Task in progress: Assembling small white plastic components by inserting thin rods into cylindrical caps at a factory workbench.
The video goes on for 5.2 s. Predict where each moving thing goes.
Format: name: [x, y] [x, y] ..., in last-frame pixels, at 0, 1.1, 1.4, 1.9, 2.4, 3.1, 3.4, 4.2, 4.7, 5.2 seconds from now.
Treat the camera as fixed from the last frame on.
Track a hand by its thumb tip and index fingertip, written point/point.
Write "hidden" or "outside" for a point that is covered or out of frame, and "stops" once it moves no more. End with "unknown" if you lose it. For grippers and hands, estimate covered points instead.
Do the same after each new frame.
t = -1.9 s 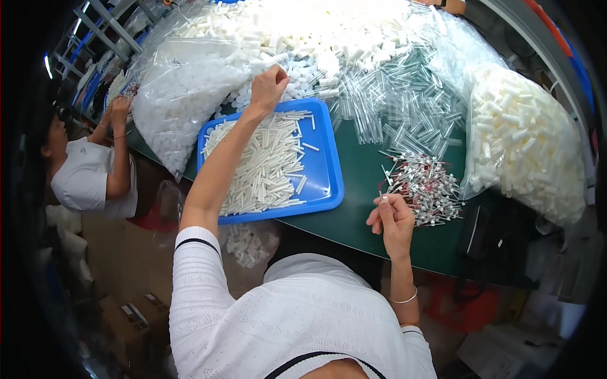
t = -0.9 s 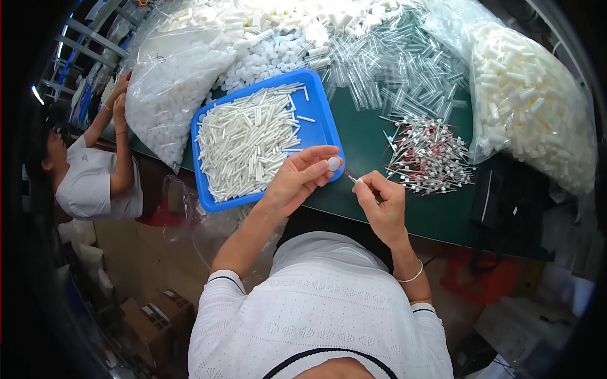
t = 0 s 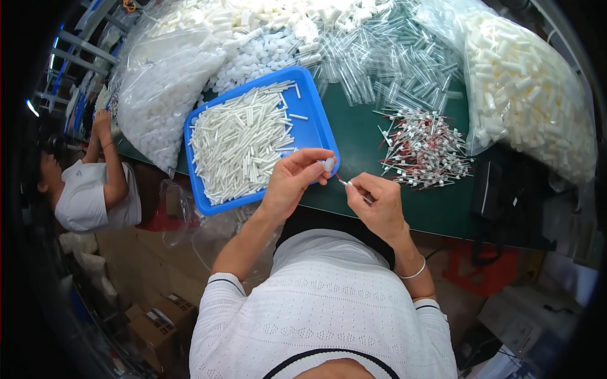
metal pin with red wires: [347, 184] [352, 171] [353, 168] [346, 163] hidden hidden hidden hidden hidden hidden
small round white cap: [329, 165] [341, 185] [368, 161] [361, 160] [355, 163] [375, 126] [356, 153] hidden hidden hidden
thin white sleeve: [299, 117] [308, 121] [310, 123] [329, 165] [335, 160] [355, 123] [336, 151] hidden hidden hidden
white foam cylinder: hidden hidden hidden hidden hidden [324, 113] [335, 158] [359, 160] [398, 166] [354, 198]
left hand: [319, 166]/[328, 153] [300, 131]/[303, 122] [310, 128]/[307, 123] [328, 170]/[332, 163] [336, 153]/[341, 144] [312, 105]/[309, 94] [321, 168]/[324, 152] [346, 132]/[353, 123] [365, 153]/[372, 141] [343, 204]/[350, 187]
right hand: [350, 188]/[354, 190] [343, 189]/[336, 177] [370, 164]/[367, 154] [362, 164]/[362, 150] [354, 164]/[352, 157] [376, 129]/[368, 118] [363, 152]/[351, 144] [360, 168]/[366, 157] [393, 174]/[398, 157] [362, 205]/[361, 184]

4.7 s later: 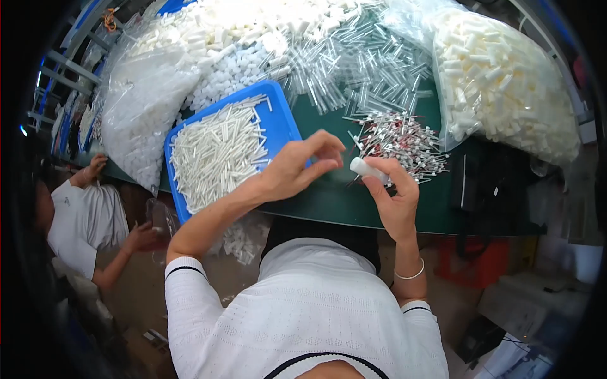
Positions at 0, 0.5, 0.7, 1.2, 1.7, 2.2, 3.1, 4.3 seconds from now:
small round white cap: hidden hidden [338, 207] [320, 208] [324, 212] [322, 196] hidden hidden
white foam cylinder: [367, 170] [327, 205] [323, 209] [313, 209] [311, 214] [314, 210] hidden hidden
metal pin with red wires: hidden hidden hidden hidden hidden hidden [346, 160] [346, 172]
left hand: [335, 161]/[340, 148] [318, 211]/[322, 195] [316, 212]/[322, 206] [314, 208]/[309, 208] [319, 220]/[314, 207] [308, 195]/[324, 218] [317, 177]/[320, 164] [259, 93]/[260, 92]
right hand: [363, 178]/[367, 161] [336, 211]/[332, 190] [334, 217]/[334, 199] [325, 212]/[320, 204] [327, 217]/[319, 203] [321, 210]/[323, 197] [360, 163]/[359, 157] [343, 174]/[336, 181]

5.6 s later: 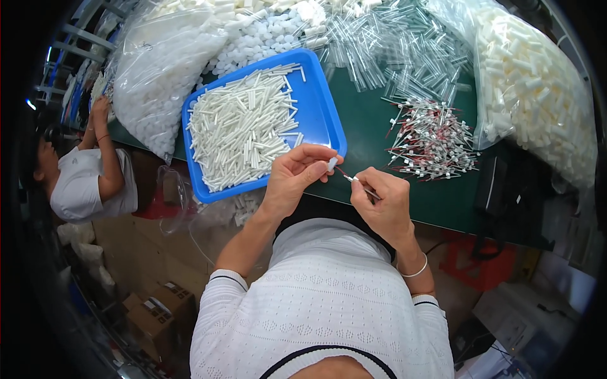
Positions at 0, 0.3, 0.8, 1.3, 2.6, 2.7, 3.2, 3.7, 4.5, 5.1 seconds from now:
metal pin with red wires: [354, 179] [353, 177] [349, 177] hidden [361, 140] [357, 142] hidden hidden hidden hidden
small round white cap: [332, 164] [332, 163] [330, 165] [339, 171] [382, 140] [374, 141] [349, 143] [382, 135] [356, 153] hidden
thin white sleeve: [303, 74] [303, 74] [303, 74] [303, 74] [337, 146] [335, 146] [335, 140] [370, 114] [335, 154] hidden
white foam cylinder: hidden hidden hidden hidden hidden hidden hidden hidden [334, 152] [347, 139]
left hand: [323, 163]/[330, 150] [325, 164]/[332, 151] [322, 165]/[329, 147] [334, 178]/[338, 165] [333, 156]/[340, 142] [331, 155]/[337, 143] [333, 146]/[332, 140] [284, 11]/[278, 7] [319, 158]/[329, 148] [337, 139]/[343, 131]
right hand: [357, 182]/[360, 186] [357, 178]/[358, 182] [350, 179]/[355, 184] [339, 176]/[338, 175] [385, 142]/[381, 129] [376, 143]/[373, 130] [347, 142]/[344, 143] [376, 147]/[376, 125] [362, 155]/[350, 140] [346, 147]/[350, 133]

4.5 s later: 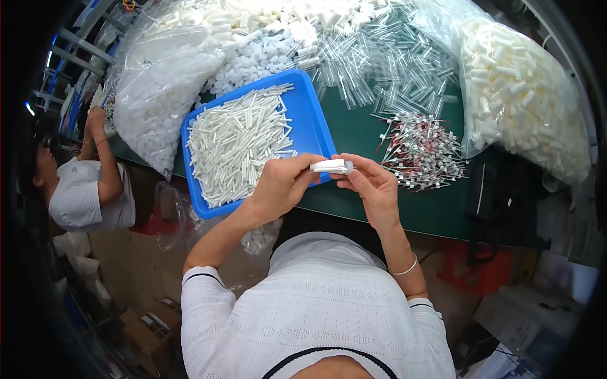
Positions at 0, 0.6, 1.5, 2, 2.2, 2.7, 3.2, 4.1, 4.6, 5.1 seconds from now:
small round white cap: [348, 167] hidden hidden [366, 186] [362, 186] [352, 189] [343, 191] [343, 208] [343, 182] [311, 191]
white foam cylinder: [327, 166] [340, 153] [350, 176] [347, 185] [344, 185] [340, 186] [333, 191] [335, 208] [337, 199] [310, 206]
clear tube: hidden hidden [323, 174] [321, 187] [320, 184] [318, 184] [330, 191] [333, 208] [337, 199] [310, 206]
left hand: [314, 173]/[323, 163] [330, 154]/[336, 146] [328, 183]/[338, 169] [322, 199]/[329, 186] [324, 193]/[328, 180] [326, 192]/[332, 181] [328, 187]/[325, 198] [338, 212]/[337, 213] [331, 179]/[345, 210] [300, 192]/[323, 203]
right hand: [354, 168]/[342, 155] [339, 161]/[342, 147] [350, 181]/[349, 170] [346, 188]/[347, 181] [344, 187]/[347, 179] [344, 190]/[344, 178] [346, 191]/[346, 189] [345, 208]/[340, 197] [335, 225]/[349, 185] [324, 228]/[320, 191]

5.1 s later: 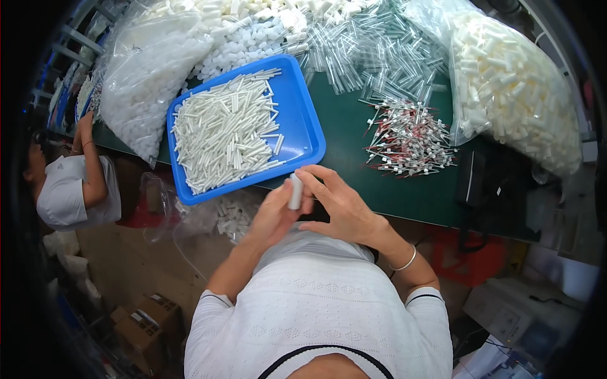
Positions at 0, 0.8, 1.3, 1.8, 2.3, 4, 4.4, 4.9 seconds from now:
metal pin with red wires: hidden [370, 107] [367, 144] [343, 163] [334, 169] [337, 140] hidden hidden
small round white cap: hidden hidden hidden [314, 142] [320, 163] [355, 138] [331, 151] [351, 130]
thin white sleeve: hidden hidden hidden hidden hidden [316, 145] [318, 149] [331, 129]
left hand: [285, 179]/[308, 190] [256, 43]/[254, 41] [258, 47]/[256, 45] [302, 140]/[313, 132] [310, 164]/[319, 152] [311, 153]/[315, 143] [308, 153]/[311, 145] [319, 98]/[325, 93]
right hand: [309, 216]/[305, 177] [374, 111]/[375, 102] [365, 147]/[356, 147] [346, 166]/[349, 170] [337, 173]/[339, 175] [355, 144]/[353, 127] [331, 156]/[331, 147] [347, 141]/[347, 124]

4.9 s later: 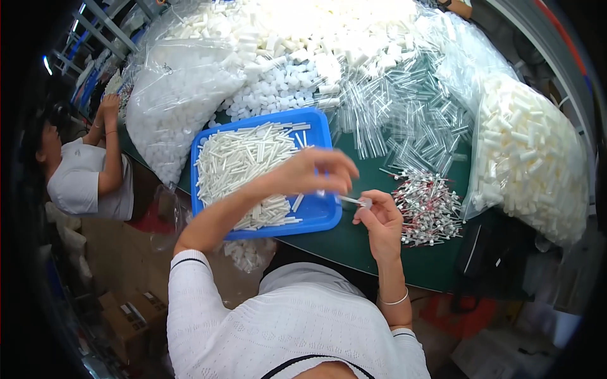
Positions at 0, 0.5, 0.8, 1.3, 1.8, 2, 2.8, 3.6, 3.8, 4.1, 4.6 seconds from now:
small round white cap: [366, 203] [376, 207] [355, 199] [363, 219] [361, 217] [360, 226] hidden hidden hidden hidden [340, 250]
thin white sleeve: [348, 199] [356, 206] [333, 200] [345, 214] [343, 212] [338, 225] hidden hidden hidden hidden hidden
white foam cylinder: hidden hidden [335, 205] [344, 220] [342, 226] [336, 226] [356, 217] [359, 235] [346, 241] [339, 246] [326, 249]
clear tube: hidden hidden hidden hidden hidden hidden hidden [339, 230] [332, 238] [335, 245] [326, 249]
left hand: [341, 168]/[347, 163] [292, 67]/[289, 61] [323, 202]/[328, 200] [322, 227]/[328, 215] [326, 229]/[335, 220] [324, 228]/[329, 218] [337, 133]/[328, 128] [340, 237]/[353, 224] [336, 247]/[346, 231] [333, 248]/[338, 244] [332, 254]/[330, 248]
right hand: [361, 212]/[363, 196] [376, 211]/[373, 199] [364, 203]/[356, 188] [370, 221]/[361, 208] [366, 222]/[359, 210] [368, 228]/[360, 215] [354, 224]/[361, 212] [361, 243]/[363, 230] [350, 249]/[352, 235] [350, 252]/[354, 245] [340, 256]/[341, 248]

